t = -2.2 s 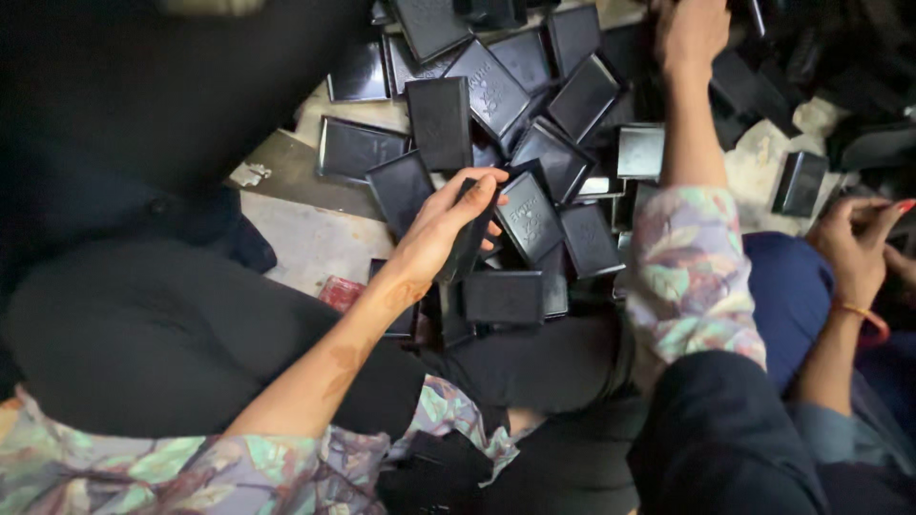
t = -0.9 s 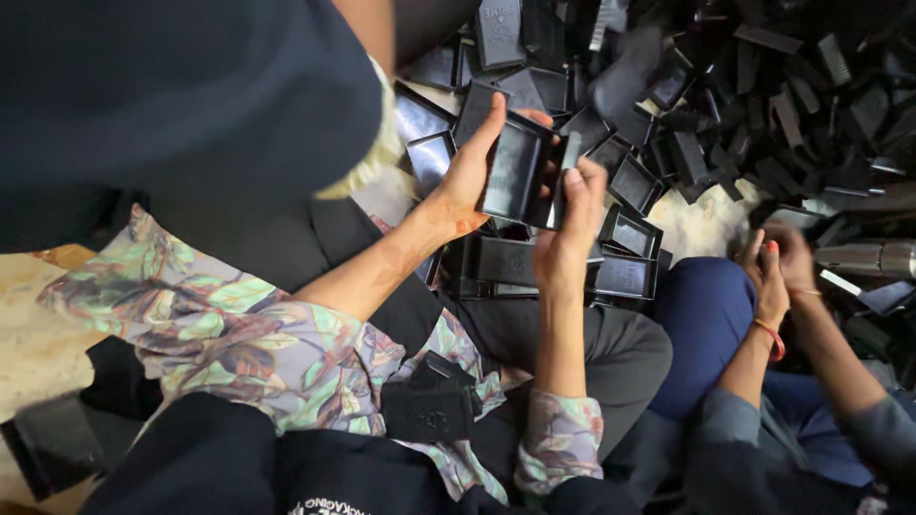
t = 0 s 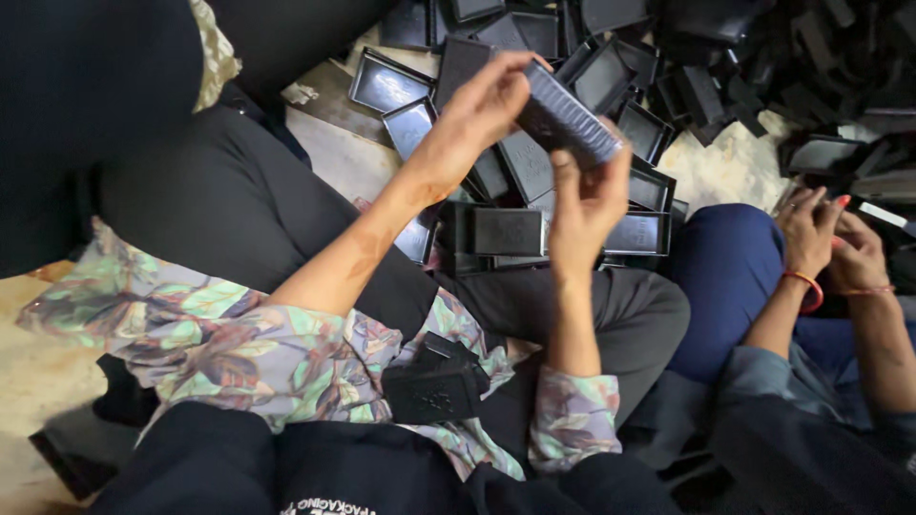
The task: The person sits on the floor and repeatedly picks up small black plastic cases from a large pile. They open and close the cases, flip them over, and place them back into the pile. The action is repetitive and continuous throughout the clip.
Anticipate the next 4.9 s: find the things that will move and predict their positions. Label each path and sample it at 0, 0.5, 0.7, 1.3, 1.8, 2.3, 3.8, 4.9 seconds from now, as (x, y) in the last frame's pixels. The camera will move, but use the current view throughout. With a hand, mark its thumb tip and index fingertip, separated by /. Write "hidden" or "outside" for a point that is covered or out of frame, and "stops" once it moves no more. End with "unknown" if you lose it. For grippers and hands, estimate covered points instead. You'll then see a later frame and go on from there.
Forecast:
black plastic case half: (564, 117) (525, 152) (479, 322) (405, 371) (405, 371) (405, 371) hidden hidden
black plastic case half: (570, 112) (528, 150) (479, 322) (405, 371) (405, 371) (405, 371) hidden hidden
black plastic case half: (461, 69) (461, 69) (461, 69) (466, 106) (470, 136) (501, 164) (377, 379) (397, 367)
black plastic case half: hidden hidden hidden hidden (546, 101) (526, 175) (378, 379) (397, 367)
left hand: (508, 84)/(527, 75) (507, 115)/(500, 111) (499, 287)/(493, 277) (502, 82)/(486, 12) (465, 56)/(493, 82) (491, 95)/(528, 113) (418, 349)/(439, 316) (470, 61)/(511, 76)
right hand: (553, 151)/(583, 117) (562, 167)/(554, 150) (603, 97)/(598, 79) (580, 92)/(596, 87) (582, 112)/(591, 95) (518, 174)/(547, 134) (558, 112)/(575, 102) (543, 109)/(560, 78)

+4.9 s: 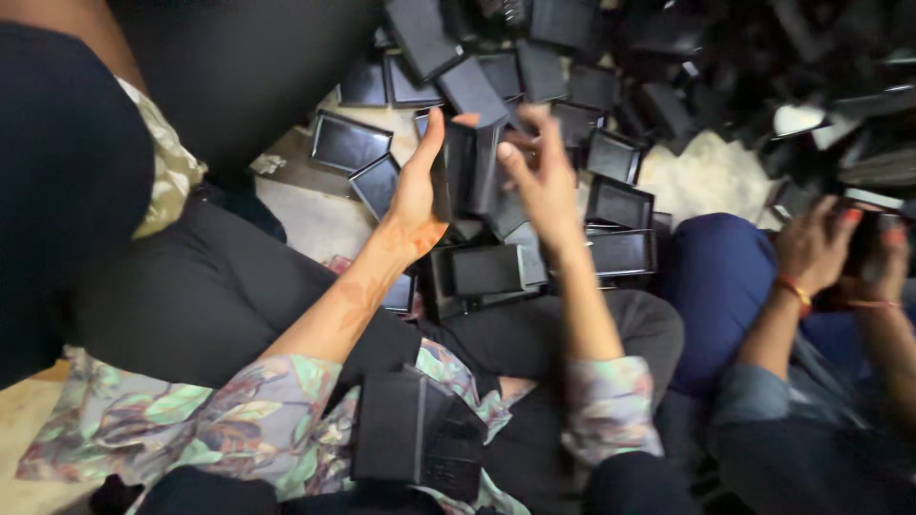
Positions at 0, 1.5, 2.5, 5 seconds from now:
black plastic case half: (391, 426) (391, 426) (387, 450) hidden
black plastic case half: (391, 426) (391, 426) (387, 450) hidden
black plastic case half: (455, 172) (522, 188) (489, 415) hidden
black plastic case half: (487, 169) (528, 180) (489, 415) hidden
left hand: (428, 116)/(473, 122) (479, 176)/(502, 144) (392, 411)/(430, 359) outside
right hand: (507, 151)/(521, 118) (541, 215)/(573, 173) (518, 404)/(503, 358) outside

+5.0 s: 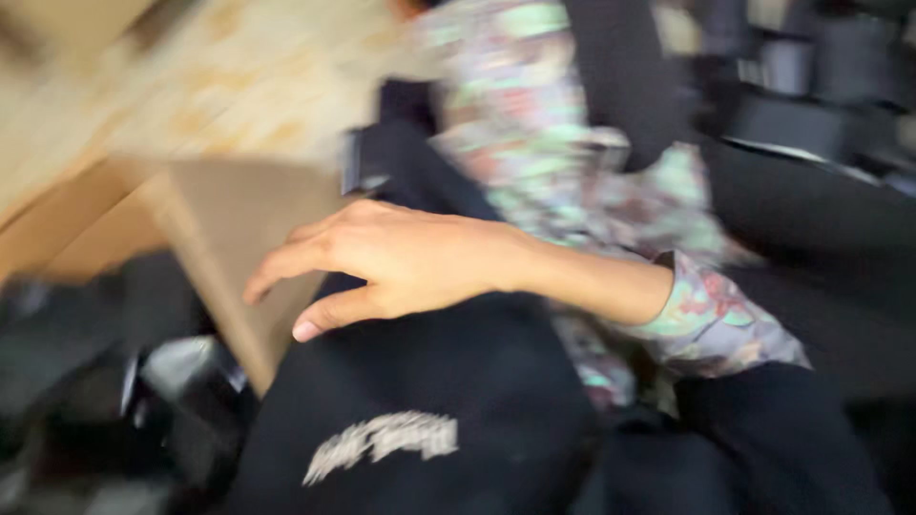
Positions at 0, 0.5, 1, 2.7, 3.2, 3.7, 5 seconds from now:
black plastic case half: hidden hidden (847, 33) (877, 16) outside outside (711, 6)
left hand: (162, 159)/(179, 42) (352, 87)/(405, 36) (676, 9)/outside outside/(853, 95) outside/(879, 34) outside/(786, 31) outside/(736, 14)
right hand: (304, 360)/(238, 307) outside (780, 70)/(846, 17) unknown

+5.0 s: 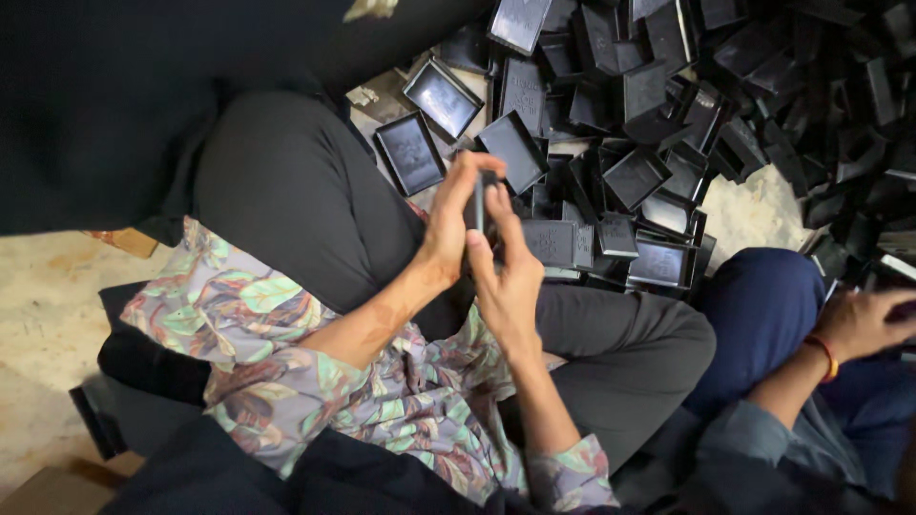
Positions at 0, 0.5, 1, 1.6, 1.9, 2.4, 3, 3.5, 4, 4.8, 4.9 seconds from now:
black plastic case half: (471, 203) (551, 230) (467, 383) (459, 374) stops
black plastic case half: (482, 200) (554, 224) (467, 383) (459, 374) stops
black plastic case half: hidden hidden hidden (687, 185) (636, 211) (556, 209) (583, 203) (559, 196) (620, 171) (480, 402) (480, 402)
ribbed black plastic case half: hidden hidden hidden hidden (552, 196) (520, 210) (551, 203) (541, 209) (621, 167) (480, 402) (480, 402)
left hand: (465, 160)/(494, 168) (520, 199)/(523, 187) (511, 345)/(518, 328) (479, 212)/(487, 186) (511, 183)/(521, 163) (517, 156)/(512, 132) (556, 176)/(552, 128) (535, 161)/(553, 141) (550, 151)/(562, 123) (571, 351)/(566, 325) (754, 406)/(739, 368)
right hand: (475, 234)/(498, 190) (547, 247)/(567, 225) (659, 185)/(655, 134) (700, 177)/(672, 141) (636, 200)/(618, 156) (537, 204)/(533, 172) (584, 198)/(558, 182) (539, 194)/(558, 164) (591, 212)/(612, 192) (541, 182)/(547, 163) (511, 185)/(520, 174)

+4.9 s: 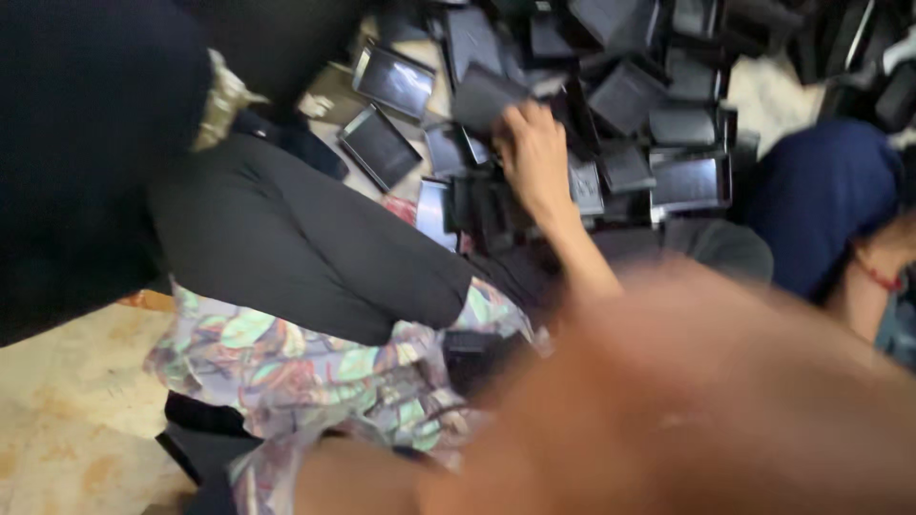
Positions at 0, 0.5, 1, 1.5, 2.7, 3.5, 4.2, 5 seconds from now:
black plastic case half: (490, 100) (464, 138) (471, 144) (504, 125) (492, 127) (545, 137) (476, 363) (476, 363)
ribbed black plastic case half: hidden hidden hidden hidden (487, 139) (545, 127) (476, 363) (476, 363)
black plastic case half: hidden hidden hidden hidden hidden hidden (465, 130) (494, 157)
left hand: (732, 327)/(713, 284) (831, 192)/(798, 139) (770, 175)/(733, 107) (503, 116)/(486, 105) (473, 84)/(499, 65) (517, 130)/(505, 115) (439, 71)/(426, 55) (492, 97)/(514, 108)
right hand: (501, 142)/(505, 128) (504, 169)/(495, 144) (507, 166)/(503, 142) (518, 153)/(529, 89) (505, 115)/(520, 67) (575, 153)/(577, 128) (472, 100)/(476, 93) (526, 82)/(532, 64)

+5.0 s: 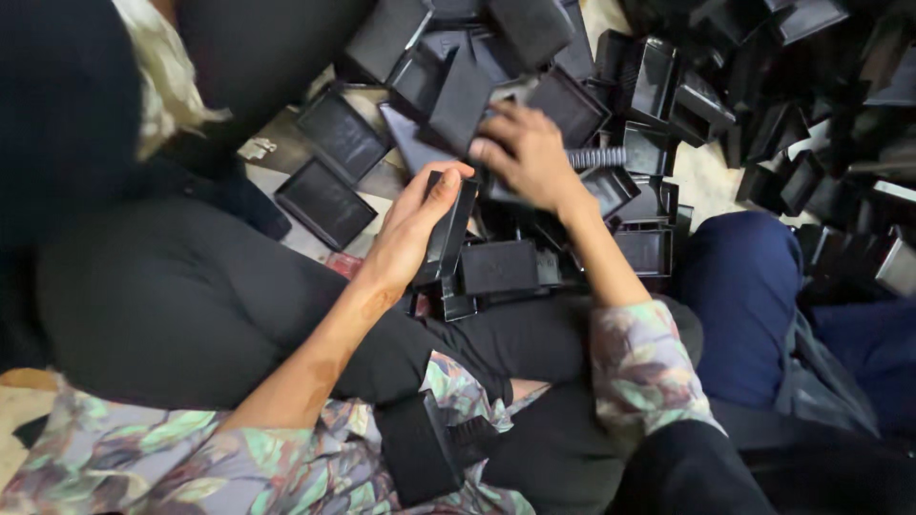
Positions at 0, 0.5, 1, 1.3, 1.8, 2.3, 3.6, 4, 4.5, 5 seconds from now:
black plastic case half: (447, 229) (454, 232) (462, 241) (462, 237) (450, 226) (439, 209) (429, 195) (429, 195) (429, 200) (415, 200)
black plastic case half: hidden hidden hidden hidden (656, 23) (515, 181) (480, 207) (476, 202) (483, 198) (425, 200)
left hand: (449, 173)/(470, 177) (473, 200)/(479, 204) (490, 224)/(483, 221) (490, 216)/(482, 211) (476, 191)/(473, 190) (440, 145)/(458, 158) (413, 126)/(457, 152) (393, 127)/(451, 141) (382, 134)/(440, 132) (386, 143)/(430, 144)

